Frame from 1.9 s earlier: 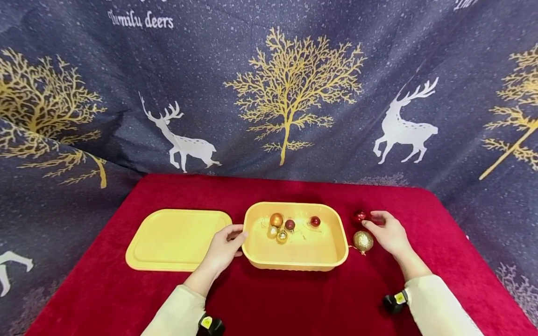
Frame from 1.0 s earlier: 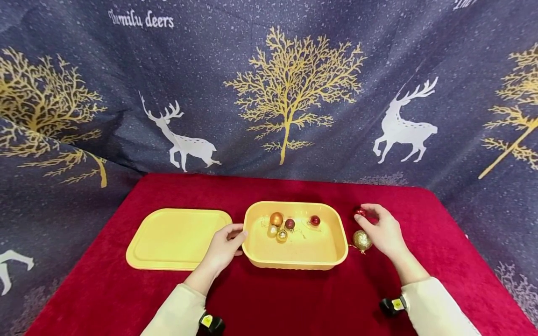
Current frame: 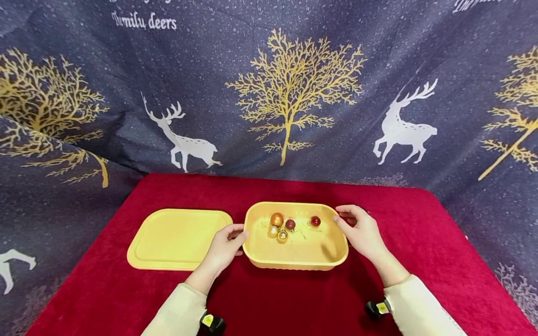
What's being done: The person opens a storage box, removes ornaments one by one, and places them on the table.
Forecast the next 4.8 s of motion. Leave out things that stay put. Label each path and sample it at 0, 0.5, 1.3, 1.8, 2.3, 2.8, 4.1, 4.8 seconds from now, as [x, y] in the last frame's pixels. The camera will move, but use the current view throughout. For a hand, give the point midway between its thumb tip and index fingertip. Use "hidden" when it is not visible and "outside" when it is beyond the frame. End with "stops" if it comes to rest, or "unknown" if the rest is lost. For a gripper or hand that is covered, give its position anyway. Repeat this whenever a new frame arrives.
orange-gold ball ornament: [277, 220] [277, 220] [277, 220] [277, 220] [277, 220] [277, 220] [283, 226] [291, 226]
right hand: [336, 215] [326, 215] [310, 218] [300, 219] [289, 221] [278, 222] [281, 226] [286, 229]

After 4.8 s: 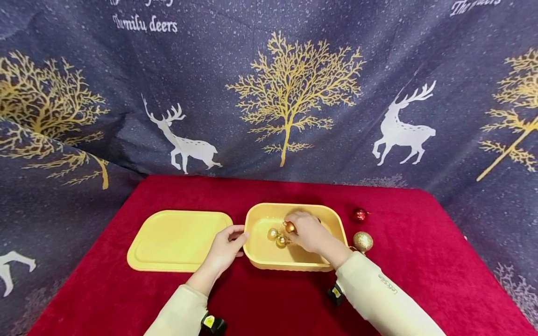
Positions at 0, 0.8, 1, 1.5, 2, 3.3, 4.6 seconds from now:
orange-gold ball ornament: [291, 227] [302, 226] [304, 226] [312, 225] [323, 225] [356, 220] [365, 224]
right hand: [286, 230] [299, 227] [302, 227] [310, 226] [322, 225] [356, 218] [369, 221]

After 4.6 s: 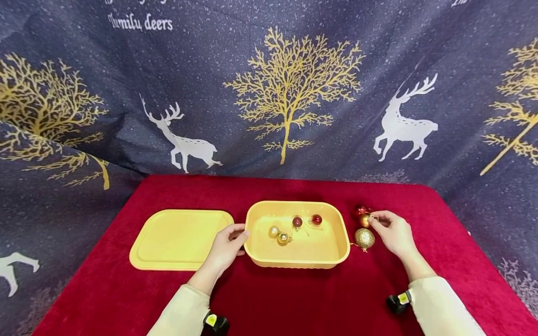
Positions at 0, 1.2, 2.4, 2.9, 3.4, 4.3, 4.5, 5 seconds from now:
right hand: [371, 218] [369, 216] [338, 214] [326, 215] [313, 217] [295, 223] [293, 223] [296, 237]

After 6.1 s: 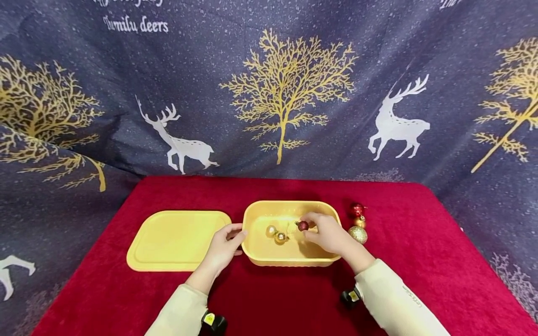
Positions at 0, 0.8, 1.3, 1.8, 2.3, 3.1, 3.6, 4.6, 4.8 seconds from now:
matte burgundy ball ornament: [303, 226] [321, 221] [336, 217] [357, 215] [372, 215] [377, 224] stops
right hand: [302, 228] [319, 224] [335, 221] [354, 218] [370, 217] [375, 227] [371, 234] [374, 230] [374, 227]

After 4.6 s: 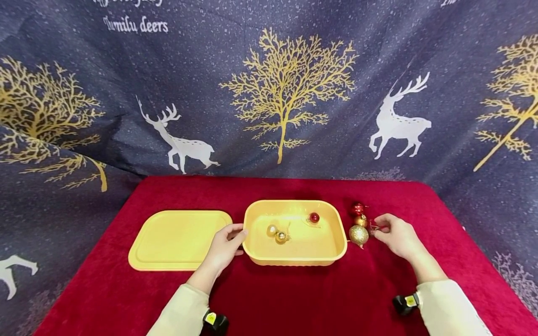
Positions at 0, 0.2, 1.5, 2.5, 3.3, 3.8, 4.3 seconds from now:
right hand: [375, 229] [375, 226] [333, 214] [310, 222] [312, 224] [310, 220] [311, 226]

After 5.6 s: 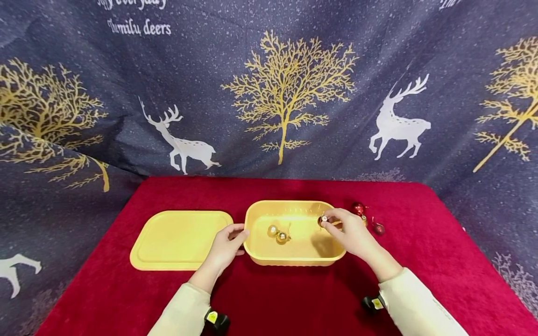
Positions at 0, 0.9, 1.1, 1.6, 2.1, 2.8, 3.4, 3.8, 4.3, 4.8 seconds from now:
small shiny red ball ornament: [323, 221] [354, 215] [359, 214] [371, 214] [378, 218] [376, 223] stops
right hand: [322, 223] [353, 218] [360, 217] [371, 215] [377, 217] [374, 225] [372, 229] [371, 230] [371, 225] [364, 222]

